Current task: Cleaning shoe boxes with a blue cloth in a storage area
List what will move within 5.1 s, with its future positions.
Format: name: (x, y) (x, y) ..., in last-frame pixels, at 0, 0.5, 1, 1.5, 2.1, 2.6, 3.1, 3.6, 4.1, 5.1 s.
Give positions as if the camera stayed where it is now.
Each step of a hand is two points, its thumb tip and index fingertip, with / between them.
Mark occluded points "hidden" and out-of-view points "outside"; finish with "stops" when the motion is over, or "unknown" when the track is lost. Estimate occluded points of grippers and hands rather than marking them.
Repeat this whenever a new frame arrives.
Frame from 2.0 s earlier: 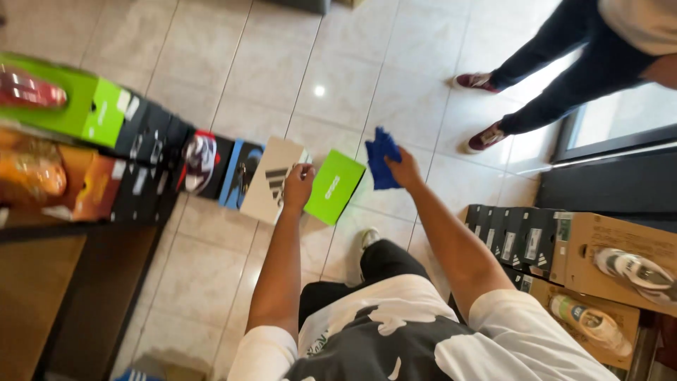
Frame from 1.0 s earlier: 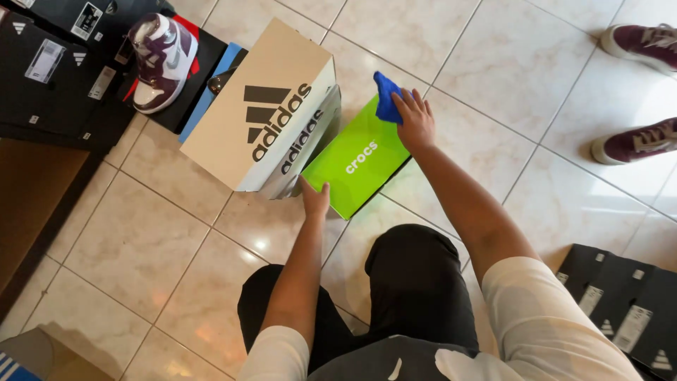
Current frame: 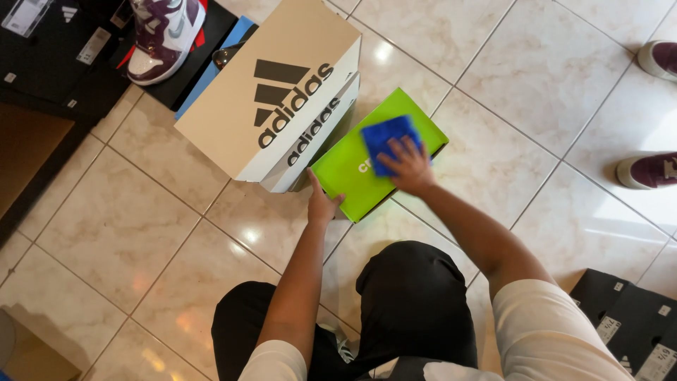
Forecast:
blue cloth: (389, 142) (371, 125) (383, 142) (344, 156) (427, 95) (435, 114) (435, 116) (460, 139) (460, 146) (458, 148)
green Crocs shoe box: (377, 156) (383, 158) (383, 159) (386, 155) (380, 151) (381, 152) (383, 159) (386, 161) (390, 154) (390, 150)
left hand: (341, 194)/(309, 170) (344, 195)/(313, 170) (334, 188)/(313, 172) (338, 186)/(315, 169) (335, 185)/(312, 165) (332, 187)/(308, 163) (331, 187)/(309, 165) (333, 190)/(313, 168) (354, 191)/(350, 159) (359, 190)/(353, 159)
right hand: (390, 175)/(377, 155) (367, 158)/(352, 135) (382, 175)/(373, 158) (346, 188)/(328, 171) (418, 109)/(428, 101) (426, 95)/(436, 103) (430, 95)/(430, 109) (469, 132)/(465, 136) (463, 145)/(459, 144) (462, 143)/(472, 137)

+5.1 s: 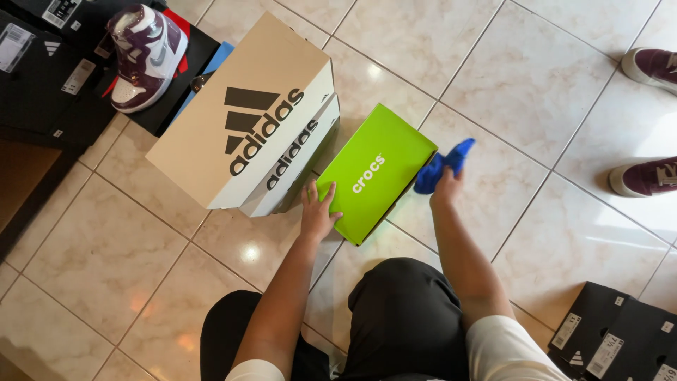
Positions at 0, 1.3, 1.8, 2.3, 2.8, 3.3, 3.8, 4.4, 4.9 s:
blue cloth: (442, 167) (385, 224) (363, 216) (310, 236) (298, 212) (327, 239) (303, 216) (329, 157) (331, 129)
green Crocs shoe box: (371, 174) (370, 164) (366, 167) (364, 166) (349, 164) (356, 176) (357, 177) (361, 190) (357, 186)
left hand: (342, 214)/(335, 183) (338, 205)/(324, 173) (381, 230)/(370, 217) (307, 234)/(306, 230) (292, 196)/(299, 195) (304, 209)/(314, 217) (300, 205)/(296, 205) (335, 144)/(333, 150) (339, 126)/(336, 130)
right hand: (446, 162)/(456, 155) (391, 214)/(392, 206) (375, 244)/(364, 226) (401, 146)/(414, 121) (381, 149)/(403, 122) (383, 156)/(401, 126) (382, 155)/(397, 125) (380, 163)/(391, 132) (377, 160)/(391, 129)

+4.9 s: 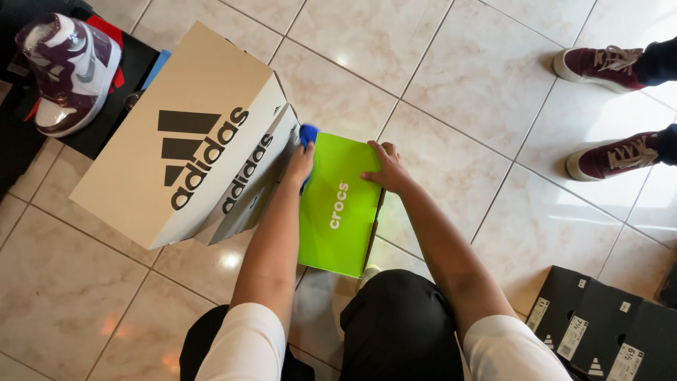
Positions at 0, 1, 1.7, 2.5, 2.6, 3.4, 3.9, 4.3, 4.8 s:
blue cloth: (307, 146) (326, 277) (294, 264) (288, 263) (290, 264) (286, 279) (263, 337) outside hidden
green Crocs shoe box: (340, 204) (342, 207) (324, 193) (332, 197) (333, 199) (334, 211) (339, 240) (312, 323) hidden
left hand: (315, 144)/(312, 146) (303, 258)/(324, 253) (270, 226)/(272, 238) (260, 222)/(278, 224) (262, 223)/(280, 225) (260, 230)/(282, 235) (227, 264)/(266, 268) outside/(181, 347) unknown
right hand: (358, 176)/(369, 142) (359, 178)/(371, 145) (364, 161)/(378, 149) (381, 142)/(382, 158) (380, 142)/(382, 158) (380, 147)/(383, 165) (407, 152)/(407, 174) (499, 57)/(459, 137) unknown

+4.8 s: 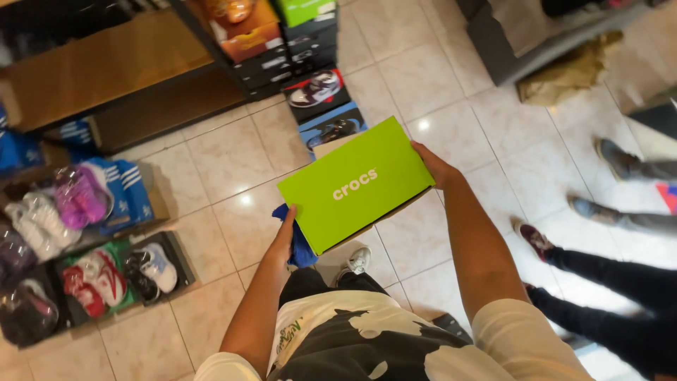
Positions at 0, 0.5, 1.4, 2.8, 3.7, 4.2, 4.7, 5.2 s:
blue cloth: (297, 237) (197, 239) (36, 105) outside outside outside outside (85, 15)
green Crocs shoe box: (355, 185) (216, 143) outside outside outside outside outside outside
left hand: (300, 199)/(301, 214) (165, 191)/(185, 205) outside/(7, 76) outside outside outside outside outside
right hand: (412, 137)/(407, 154) (271, 64)/(283, 92) outside outside outside outside outside (120, 18)/(120, 16)

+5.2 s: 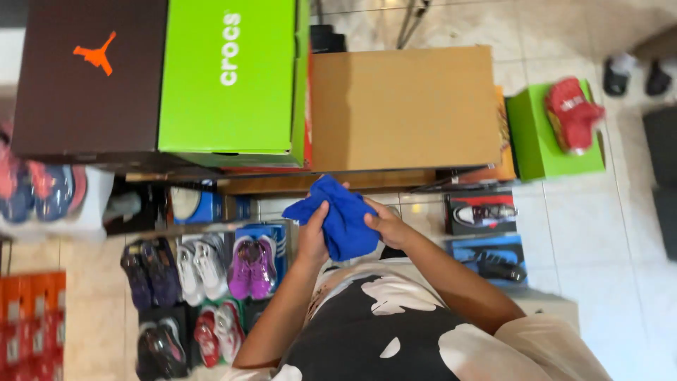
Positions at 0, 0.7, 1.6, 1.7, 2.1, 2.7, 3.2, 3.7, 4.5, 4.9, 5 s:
blue cloth: (338, 217) (517, 298) outside outside outside (559, 302) (537, 258) (531, 250) (556, 231) (543, 222) (532, 222)
purple and white high-top sneaker: (483, 214) (483, 214) (483, 214) (483, 214) (483, 214) (483, 214) (498, 211) (485, 214) (511, 228) (507, 224) (507, 221)
left hand: (332, 196)/(324, 183) (518, 274)/(516, 265) (494, 315)/(493, 312) (489, 307)/(486, 301) (440, 269)/(439, 265) (429, 244)/(427, 242) (499, 218)/(498, 196) (490, 220)/(487, 206) (516, 211)/(520, 219) (512, 206)/(528, 216) (511, 205)/(526, 214)
right hand: (364, 217)/(353, 197) (571, 356)/(549, 324) outside outside outside (563, 306)/(573, 313) (541, 263)/(547, 267) (535, 253)/(544, 255) (539, 233)/(555, 231) (525, 232)/(541, 223) (517, 237)/(527, 224)

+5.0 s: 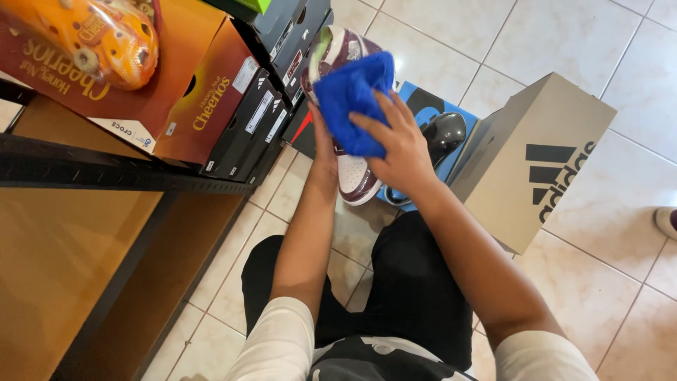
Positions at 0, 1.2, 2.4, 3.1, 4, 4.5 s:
blue cloth: (354, 101) (358, 111) (423, 12) (392, 64) (404, 110) (385, 82)
purple and white high-top sneaker: (349, 116) (354, 100) (364, 104) (337, 105) (345, 76) (339, 56)
left hand: (315, 99)/(351, 81) (306, 77)/(345, 70) (322, 86)/(353, 76) (316, 71)/(345, 60) (311, 58)/(335, 40) (354, 90)/(321, 63)
right hand: (371, 151)/(353, 116) (367, 161)/(354, 121) (431, 28)/(413, 29) (382, 108)/(387, 71) (388, 142)/(403, 111) (368, 131)/(369, 86)

